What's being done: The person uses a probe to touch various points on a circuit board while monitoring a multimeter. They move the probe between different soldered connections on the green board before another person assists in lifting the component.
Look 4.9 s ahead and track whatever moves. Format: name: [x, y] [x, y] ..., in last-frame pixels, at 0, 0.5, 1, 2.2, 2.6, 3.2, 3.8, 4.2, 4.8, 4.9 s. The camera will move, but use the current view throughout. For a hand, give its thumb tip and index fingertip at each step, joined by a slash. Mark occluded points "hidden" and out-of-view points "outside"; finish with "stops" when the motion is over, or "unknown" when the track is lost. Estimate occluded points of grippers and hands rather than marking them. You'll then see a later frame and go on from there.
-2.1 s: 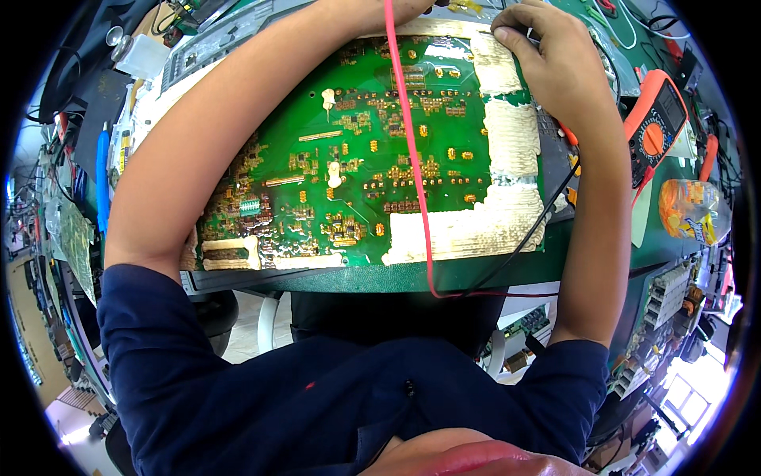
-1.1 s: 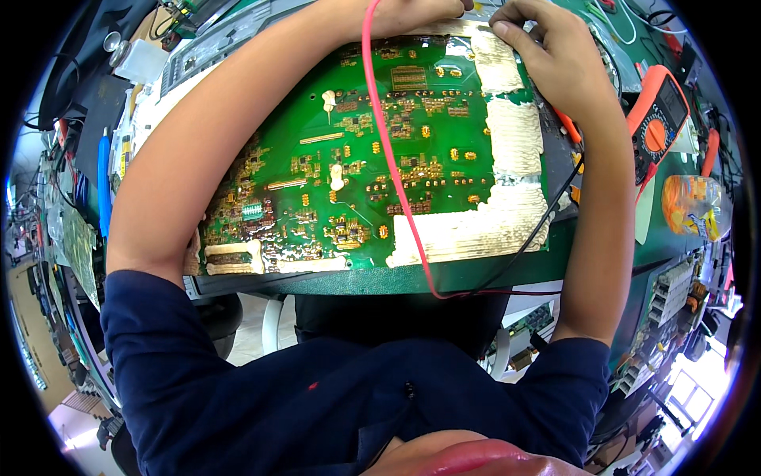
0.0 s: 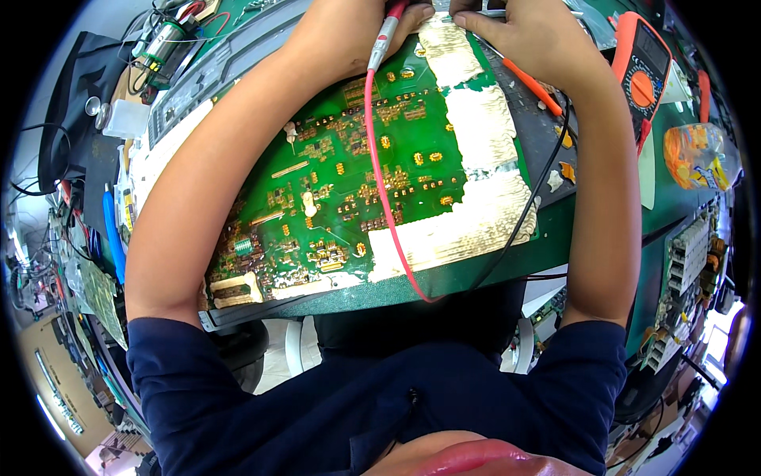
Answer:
red and grey multimeter probe: [385, 36] [388, 33] [380, 29] [383, 17] [373, 12] [390, 19] [377, 18] [375, 26] [365, 18] [373, 17]
left hand: [418, 8]/[416, 5] [419, 10]/[420, 6] [423, 17]/[414, 10] [416, 7]/[406, 6] [409, 2]/[402, 1] [428, 17]/[409, 13] [413, 10]/[403, 10] [418, 15]/[410, 12] outside outside
right hand: [470, 17]/[463, 7] [463, 15]/[457, 10] [457, 12]/[457, 8] [463, 13]/[454, 12] [452, 15]/[451, 11] [458, 4]/outside outside outside [466, 15]/[452, 5] [462, 16]/[451, 10]

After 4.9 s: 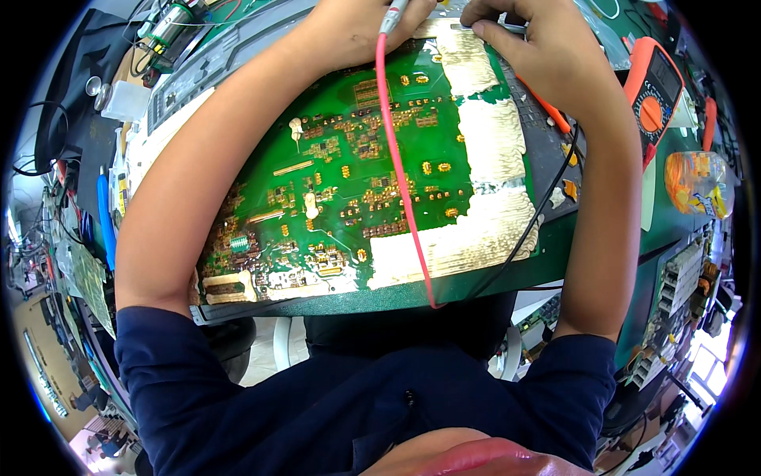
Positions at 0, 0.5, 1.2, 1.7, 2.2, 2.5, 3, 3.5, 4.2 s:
red and grey multimeter probe: [392, 14] [392, 5] hidden hidden hidden [403, 26] [404, 34] [401, 35] [415, 22]
left hand: outside outside outside outside outside [445, 17]/[432, 5] [448, 17]/[436, 9] [420, 3]/outside [435, 3]/outside
right hand: [485, 24]/[473, 16] [478, 23]/[468, 18] [472, 26]/[470, 19] [476, 17]/[481, 10] [474, 12]/[480, 7] [476, 14]/[485, 9] outside outside [483, 23]/[486, 13]

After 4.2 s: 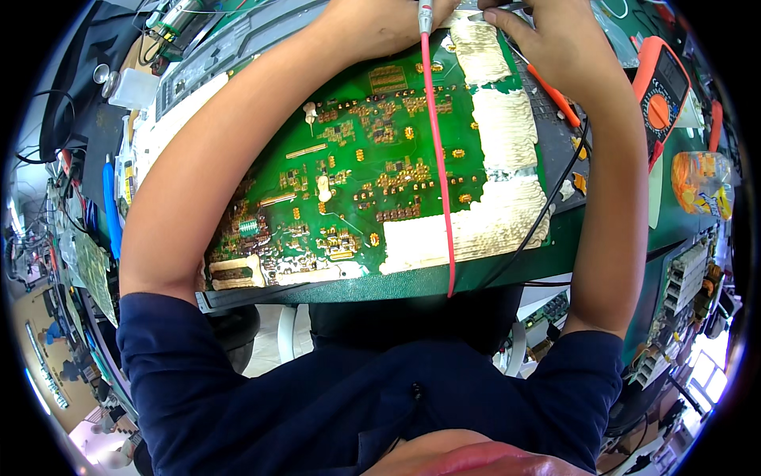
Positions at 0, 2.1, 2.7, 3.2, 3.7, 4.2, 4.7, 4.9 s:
red and grey multimeter probe: [426, 14] outside hidden hidden hidden hidden hidden hidden
right hand: [493, 16]/[496, 7] [485, 16]/[488, 11] [477, 12]/[482, 6] [481, 19]/[486, 11] [484, 16]/[491, 10] [485, 16]/[493, 10] [473, 14]/[479, 6] [475, 15]/[483, 8]

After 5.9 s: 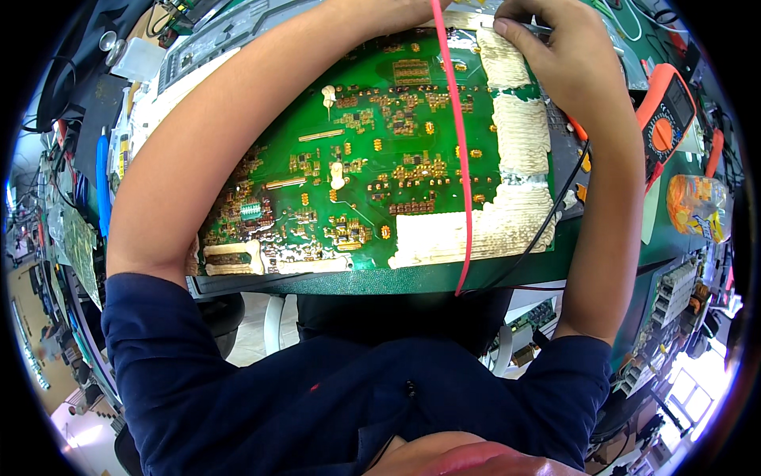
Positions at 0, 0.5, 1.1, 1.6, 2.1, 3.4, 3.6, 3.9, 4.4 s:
red and grey multimeter probe: hidden hidden [445, 0] [438, 21] [445, 22] outside outside outside hidden
left hand: outside outside [471, 12]/[456, 11] [472, 15]/[481, 11] [469, 14]/[475, 13] outside outside/[442, 3] outside/[446, 3] outside/[446, 1]
right hand: [506, 22]/[510, 15] outside [543, 31]/[547, 23] [534, 44]/[538, 37] [544, 44]/[554, 46] outside outside outside outside

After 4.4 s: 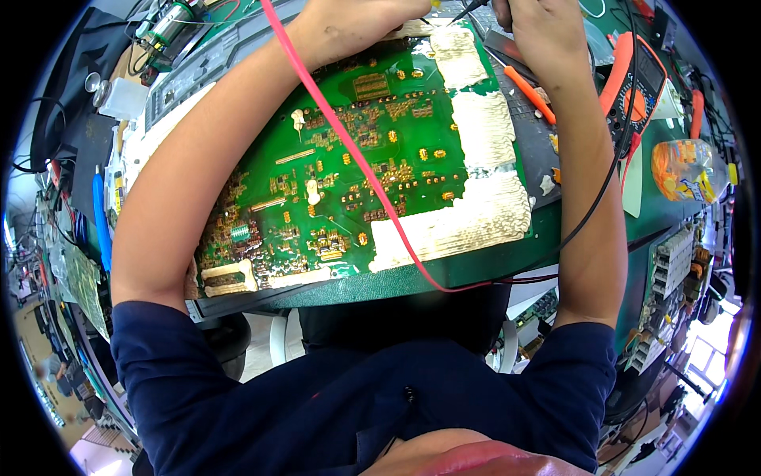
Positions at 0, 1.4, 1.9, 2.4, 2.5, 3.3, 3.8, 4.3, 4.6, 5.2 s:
black and grey multimeter probe: [473, 6] [471, 8] [469, 11] outside outside [466, 4] [465, 4] [464, 3] outside outside
right hand: outside outside outside outside outside outside/[454, 9] outside/[457, 8] outside/[456, 7] outside/[449, 8] outside/[442, 3]

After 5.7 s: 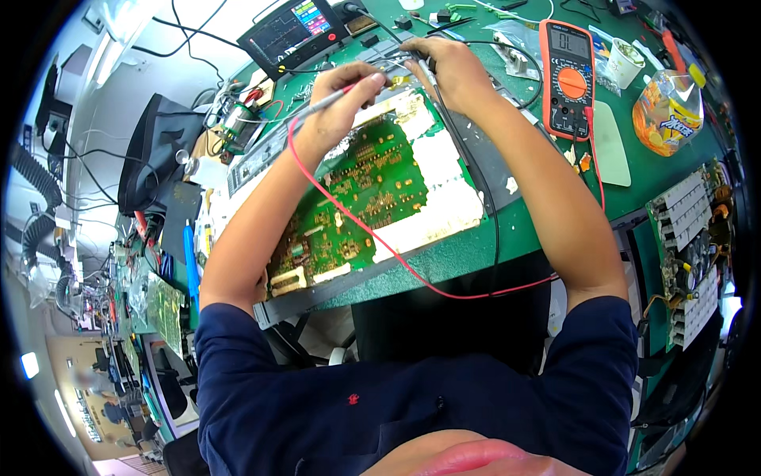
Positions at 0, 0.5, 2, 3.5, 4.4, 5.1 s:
red and grey multimeter probe: [332, 98] [320, 242] [347, 427] [303, 313] [302, 308] [299, 307]
black and grey multimeter probe: [428, 74] [433, 76] [470, 66] hidden hidden hidden
left hand: [383, 79]/[391, 86] [437, 244]/[442, 225] [382, 401]/[389, 380] [304, 277]/[300, 261] [323, 282]/[307, 267] [324, 286]/[309, 272]
right hand: [410, 61]/[408, 48] [413, 62]/[408, 48] [452, 41]/[434, 46] [395, 81]/[419, 77] [418, 78]/[426, 75] [427, 76]/[429, 76]

